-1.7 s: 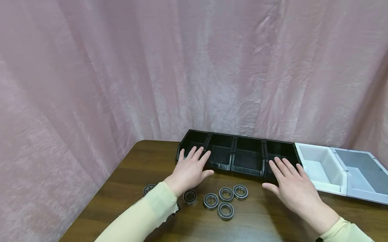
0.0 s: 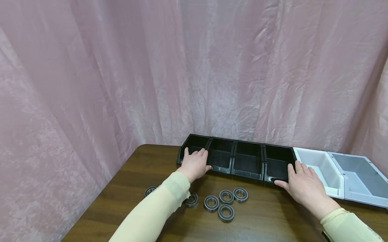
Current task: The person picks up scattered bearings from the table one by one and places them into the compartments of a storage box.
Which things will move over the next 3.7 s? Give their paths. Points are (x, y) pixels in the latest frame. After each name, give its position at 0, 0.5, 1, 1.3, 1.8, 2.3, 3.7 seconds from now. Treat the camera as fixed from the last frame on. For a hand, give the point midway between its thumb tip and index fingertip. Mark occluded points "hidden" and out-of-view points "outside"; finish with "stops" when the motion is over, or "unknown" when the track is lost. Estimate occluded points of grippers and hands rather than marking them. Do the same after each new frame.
black, white and gray compartment storage box: (279, 163) (274, 163) (267, 164) (261, 164) (250, 163) (244, 163) (240, 163)
left hand: (207, 159) (203, 160) (194, 163) (189, 165) (178, 167) (173, 168) (199, 164)
right hand: (281, 174) (276, 175) (269, 175) (263, 176) (252, 175) (246, 176) (277, 171)

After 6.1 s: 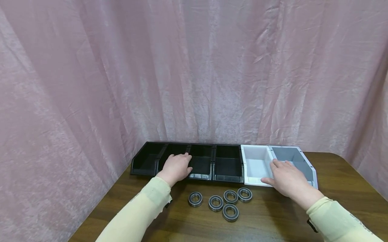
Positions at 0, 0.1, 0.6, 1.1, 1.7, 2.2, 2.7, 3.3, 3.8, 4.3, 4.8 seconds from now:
right hand: (264, 171) (265, 171) (268, 171) (272, 170) (269, 171) (256, 175) (247, 185) (242, 192) (240, 196) stops

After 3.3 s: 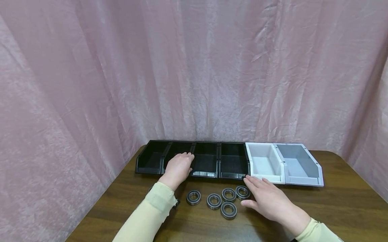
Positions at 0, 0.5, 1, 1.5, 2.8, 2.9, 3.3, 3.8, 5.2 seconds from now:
steel ball bearing: (243, 192) (243, 192) (243, 192) (243, 192) (244, 195) (244, 196) (244, 197) (245, 196) (267, 182)
right hand: (240, 190) (238, 194) (239, 197) (238, 196) (241, 197) (241, 197) (241, 199) (243, 199) (264, 184)

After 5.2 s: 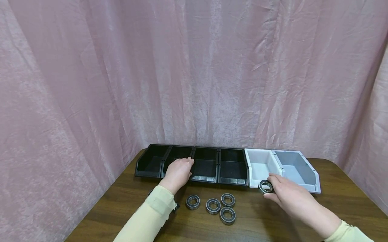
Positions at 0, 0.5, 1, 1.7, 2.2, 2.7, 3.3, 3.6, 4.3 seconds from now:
steel ball bearing: (266, 187) (276, 182) (286, 177) (293, 169) (294, 167) (294, 165) (292, 167) (292, 168) (291, 170)
right hand: (263, 189) (273, 186) (284, 180) (293, 172) (295, 167) (294, 166) (293, 167) stops

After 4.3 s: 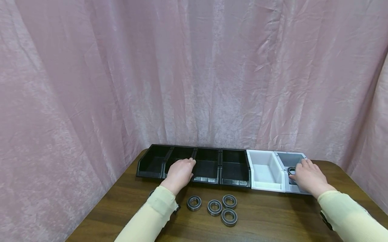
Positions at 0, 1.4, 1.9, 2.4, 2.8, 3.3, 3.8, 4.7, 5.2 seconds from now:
right hand: (293, 171) (293, 179) unknown

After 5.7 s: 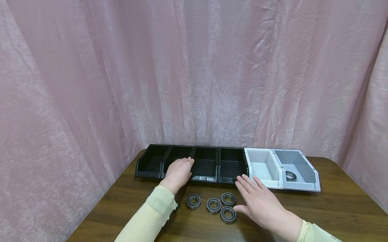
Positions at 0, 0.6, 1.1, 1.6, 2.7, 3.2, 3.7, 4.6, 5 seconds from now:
steel ball bearing: (228, 214) (228, 214) (228, 214) (228, 214) (228, 214) (228, 214) (228, 214) (235, 209) (240, 205)
right hand: (233, 194) (228, 206) (226, 210) (226, 213) (226, 215) (225, 215) (226, 216) (233, 209) (238, 205)

